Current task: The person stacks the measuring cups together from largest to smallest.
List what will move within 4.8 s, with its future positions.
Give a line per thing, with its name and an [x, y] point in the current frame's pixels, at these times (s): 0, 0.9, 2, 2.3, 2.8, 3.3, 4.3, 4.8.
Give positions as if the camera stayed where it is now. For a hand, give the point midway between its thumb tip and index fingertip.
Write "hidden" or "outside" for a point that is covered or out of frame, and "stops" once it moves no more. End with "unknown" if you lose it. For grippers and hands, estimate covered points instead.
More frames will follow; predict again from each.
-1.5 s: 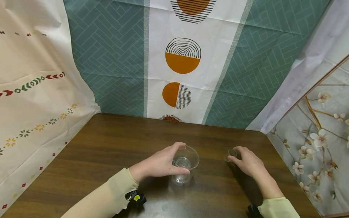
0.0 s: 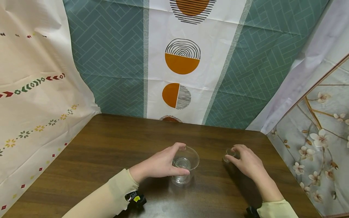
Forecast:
small clear plastic measuring cup: [230, 156] [221, 153] [212, 151] [211, 150] [208, 149] [205, 151] [203, 148] [201, 148]
right hand: [228, 154] [219, 151] [210, 150] [209, 150] [207, 149] [203, 151] [201, 148] [198, 148]

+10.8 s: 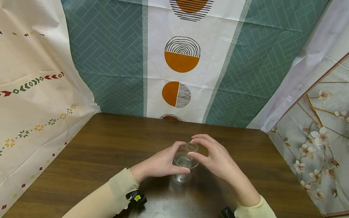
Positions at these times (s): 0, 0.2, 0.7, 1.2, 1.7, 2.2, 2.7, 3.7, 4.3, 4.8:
small clear plastic measuring cup: [191, 150] [190, 151] [188, 153] [187, 155] [187, 157] [187, 158] [187, 158] [186, 159] stops
right hand: [188, 150] [186, 151] [184, 153] [182, 156] stops

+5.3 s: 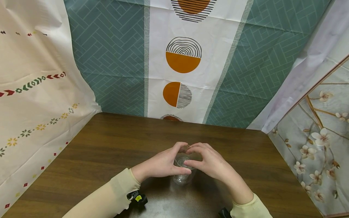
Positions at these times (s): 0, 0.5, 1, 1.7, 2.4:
right hand: [184, 159] [186, 157] [189, 153] [190, 152] [194, 149]

